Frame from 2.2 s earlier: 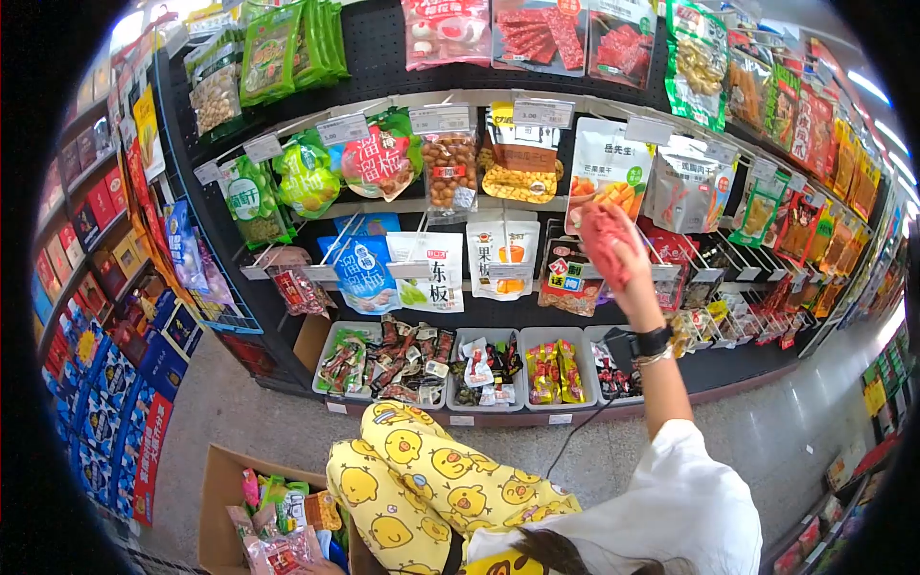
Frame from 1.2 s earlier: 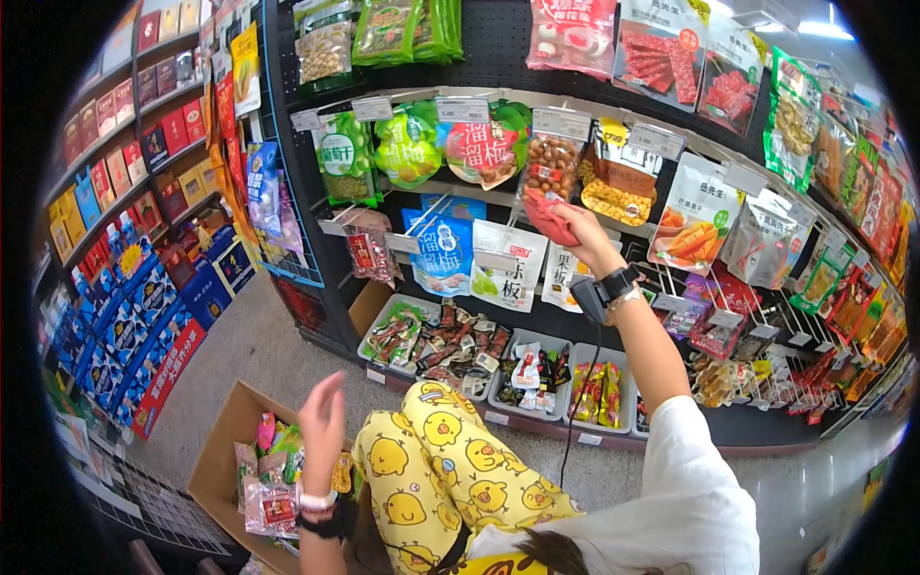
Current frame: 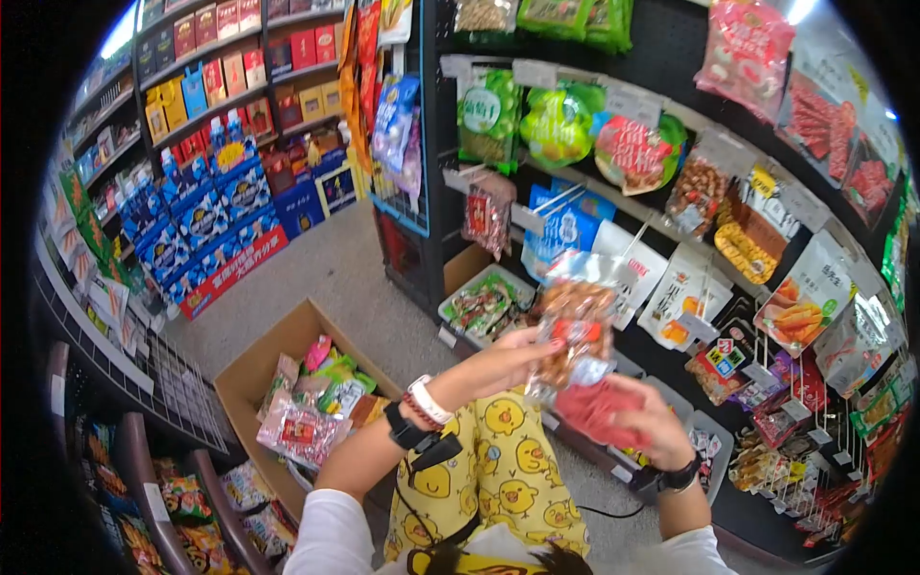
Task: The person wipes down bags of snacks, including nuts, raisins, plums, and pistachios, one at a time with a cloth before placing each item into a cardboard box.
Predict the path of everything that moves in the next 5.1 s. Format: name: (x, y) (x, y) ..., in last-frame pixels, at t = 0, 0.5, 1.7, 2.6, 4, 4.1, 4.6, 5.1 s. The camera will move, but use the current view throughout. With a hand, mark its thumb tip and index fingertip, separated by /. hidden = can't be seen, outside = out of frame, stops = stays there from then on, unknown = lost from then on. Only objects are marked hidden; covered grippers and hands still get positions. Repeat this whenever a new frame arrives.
pinkish-red cloth: (598, 410) (497, 426) (455, 407) (450, 382) (452, 453) (447, 476) (451, 449) (454, 444)
clear bag of brown nuts: (575, 328) (451, 420) (453, 431) (456, 436) (456, 427) (460, 432) (456, 420) (455, 433)
left hand: (555, 346)/(570, 337) (438, 401)/(441, 390) (444, 399)/(451, 395) (444, 411)/(448, 391) (452, 412)/(461, 402) (452, 409)/(461, 399) (448, 408)/(457, 399) (456, 416)/(463, 407)
right hand: (606, 421)/(592, 384) (495, 439)/(493, 411) (464, 431)/(451, 419) (454, 404)/(443, 389) (470, 478)/(453, 468) (472, 488)/(452, 479) (472, 464)/(456, 454) (474, 463)/(464, 454)

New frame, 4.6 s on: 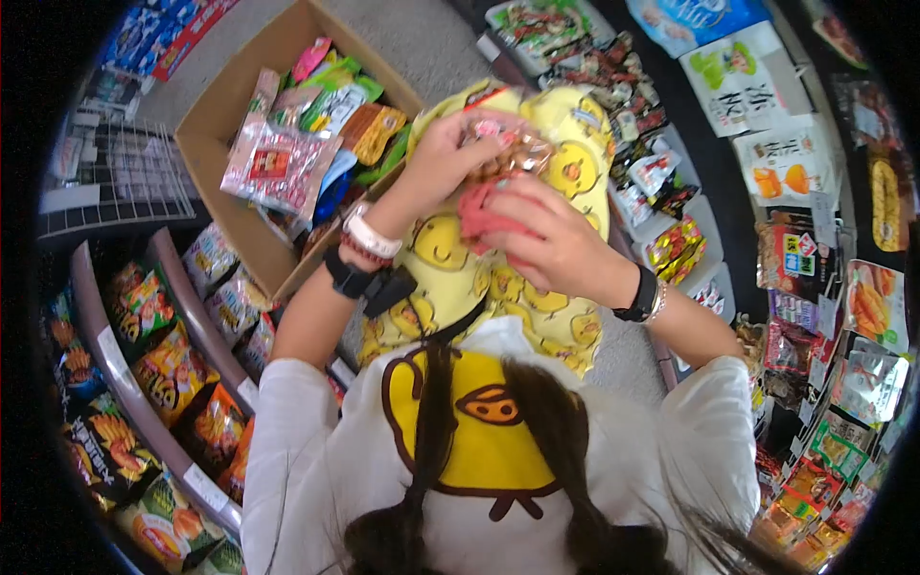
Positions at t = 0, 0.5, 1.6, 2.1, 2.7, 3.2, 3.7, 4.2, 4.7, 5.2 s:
pinkish-red cloth: (492, 213) (499, 205) (654, 299) (630, 263) (518, 289) (492, 234) (447, 325) (426, 249) (451, 229) (491, 262)
clear bag of brown nuts: (506, 161) (505, 186) (575, 272) (540, 260) (513, 248) (466, 256) (438, 216) (446, 218) (447, 216) (464, 248)
left hand: (504, 140)/(519, 129) (515, 157)/(528, 145) (587, 201)/(578, 158) (548, 200)/(571, 199) (496, 183)/(548, 202) (468, 171)/(520, 171) (388, 158)/(466, 144) (399, 165)/(461, 152) (404, 153)/(469, 137) (421, 158)/(497, 168)
right hand: (519, 245)/(500, 226) (520, 241)/(512, 226) (630, 310)/(669, 275) (605, 271)/(655, 247) (516, 309)/(507, 272) (508, 273)/(483, 228) (475, 350)/(423, 319) (453, 268)/(424, 231) (466, 265)/(433, 239) (489, 308)/(475, 267)

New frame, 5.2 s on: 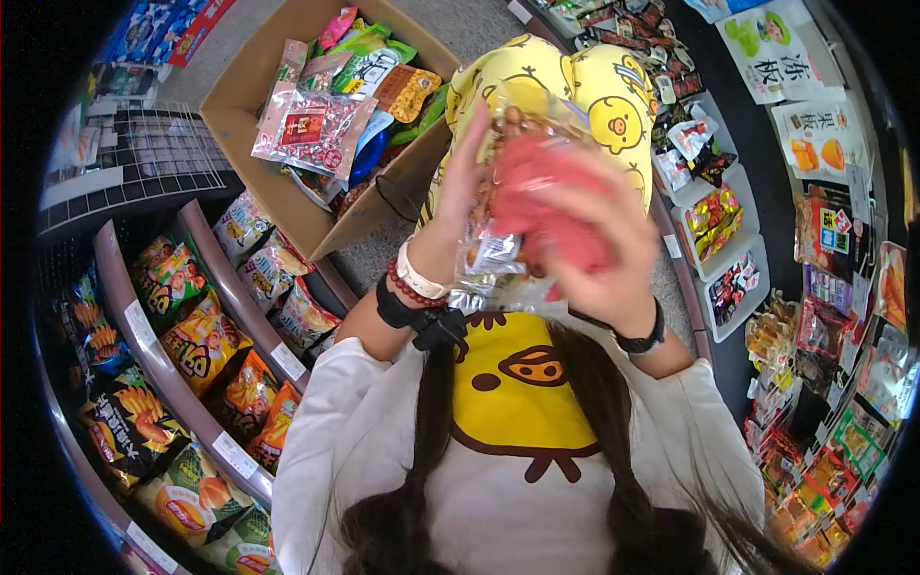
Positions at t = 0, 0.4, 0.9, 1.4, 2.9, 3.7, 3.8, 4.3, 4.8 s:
pinkish-red cloth: (549, 201) (626, 194) (532, 336) (684, 180) hidden hidden hidden (662, 168) (680, 152)
clear bag of brown nuts: (515, 194) (519, 194) (547, 214) (332, 101) (400, 95) stops
green and white raisin bag: hidden hidden hidden hidden hidden hidden hidden outside (566, 134)
left hand: (470, 102)/(547, 116) (482, 120)/(560, 126) (529, 151)/(574, 170) (333, 72)/(351, 96) (293, 147)/(298, 128) unknown
right hand: (545, 251)/(535, 203) (611, 233)/(616, 181) (562, 353)/(525, 342) (691, 213)/(688, 157) unknown

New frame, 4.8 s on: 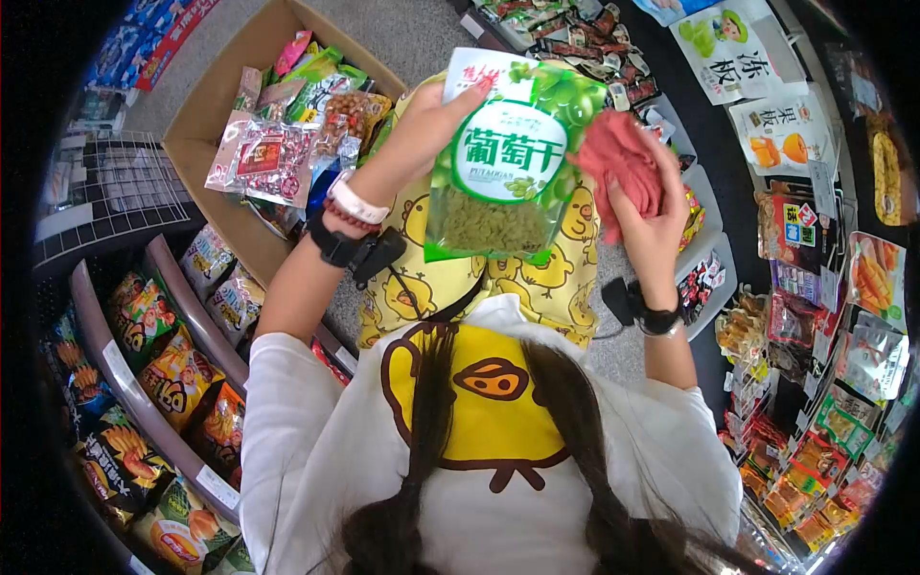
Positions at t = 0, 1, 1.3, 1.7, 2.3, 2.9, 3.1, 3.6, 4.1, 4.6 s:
pinkish-red cloth: (620, 170) (483, 206) (450, 243) (489, 155) (546, 111) (460, 233) (511, 143) (622, 243) (602, 264) (552, 248)
green and white raisin bag: (509, 155) (501, 155) (505, 157) (495, 160) (490, 161) (497, 162) (493, 163) (470, 151) (484, 298) (443, 279)
left hand: (486, 95)/(498, 96) (470, 90)/(484, 91) (476, 90)/(490, 89) (466, 82)/(487, 92) (459, 87)/(478, 91) (465, 89)/(482, 92) (469, 89)/(485, 90) (388, 71)/(425, 76) (542, 178)/(555, 220) (494, 213)/(508, 189)
right hand: (607, 191)/(621, 137) (509, 207)/(499, 201) (493, 253)/(461, 244) (504, 184)/(481, 147) (547, 135)/(554, 83) (487, 234)/(453, 211) (511, 172)/(489, 137) (631, 273)/(615, 196) (612, 279)/(544, 219) (573, 254)/(533, 212)

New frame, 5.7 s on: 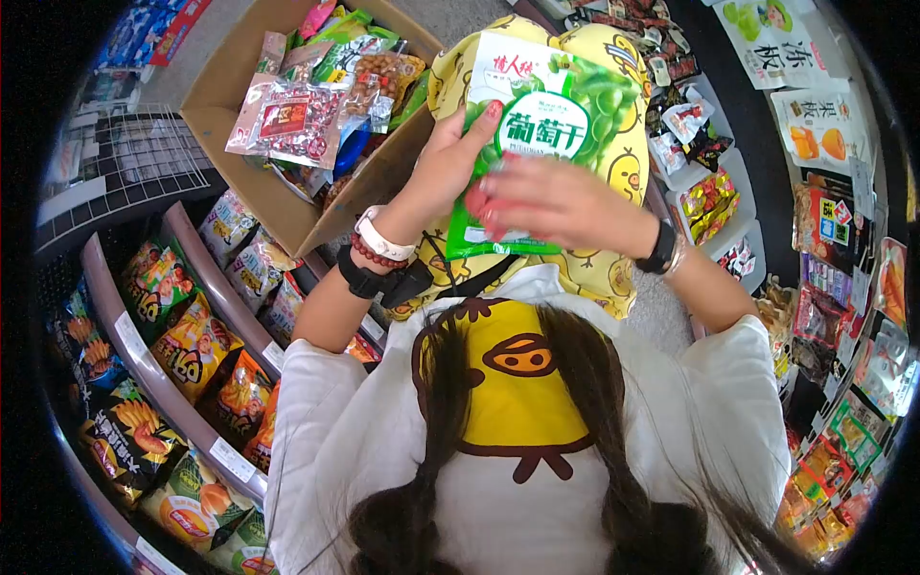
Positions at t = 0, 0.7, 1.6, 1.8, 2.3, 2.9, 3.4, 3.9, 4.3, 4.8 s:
pinkish-red cloth: (492, 204) (503, 109) (522, 211) (542, 183) (524, 228) (614, 238) (604, 213) (563, 152) (568, 191) (691, 200)
green and white raisin bag: (535, 147) (535, 153) (535, 147) (536, 150) (537, 148) (493, 114) (484, 97) (491, 80) (507, 85) (256, 36)
left hand: (494, 104)/(510, 103) (488, 110)/(501, 93) (495, 101)/(510, 94) (498, 100)/(512, 94) (501, 100)/(517, 96) (415, 81)/(468, 65) (525, 194)/(533, 140) (529, 205)/(535, 155) (527, 212)/(539, 160) (322, 123)/(299, 66)
right hand: (536, 198)/(502, 189) (540, 144)/(508, 108) (547, 228)/(520, 214) (554, 213)/(533, 202) (551, 248)/(532, 240) (630, 253)/(602, 189) (618, 224)/(588, 173) (565, 177)/(564, 133) (564, 216)/(561, 178) (691, 209)/(711, 172)

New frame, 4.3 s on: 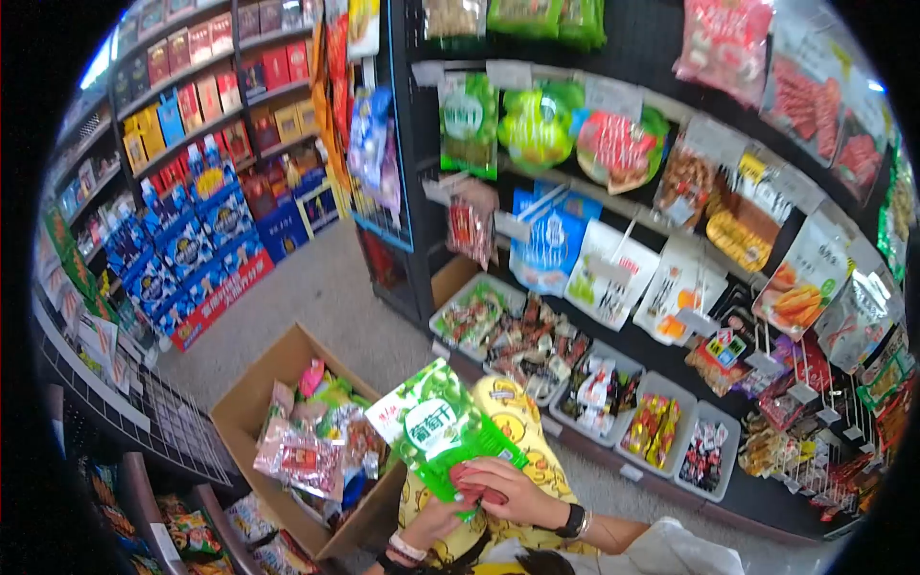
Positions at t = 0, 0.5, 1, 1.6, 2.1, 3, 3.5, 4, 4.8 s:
pinkish-red cloth: (477, 483) (559, 454) (653, 288) (561, 177) (544, 172) (540, 441) (450, 461) (470, 452) (484, 437)
green and white raisin bag: (443, 436) (292, 398) (274, 410) (330, 416) stops
round green plum bag: (536, 126) (536, 126) (536, 126) (536, 126) (526, 128) (447, 448) (463, 446) (463, 455) (457, 460)
left hand: (471, 504)/(470, 474) (342, 465)/(324, 430) (310, 441)/(281, 425) (333, 474)/(328, 459) (326, 479)/(322, 464) (418, 443)/(430, 434) (431, 445)/(450, 451) (440, 448)/(456, 454) (442, 446)/(458, 457)
right hand: (483, 496)/(468, 478) (563, 458)/(561, 432) (659, 295)/(649, 254) (562, 171)/(561, 148) (548, 166)/(539, 151) (538, 447)/(531, 418) (466, 461)/(444, 448) (480, 457)/(462, 441) (494, 448)/(477, 429)

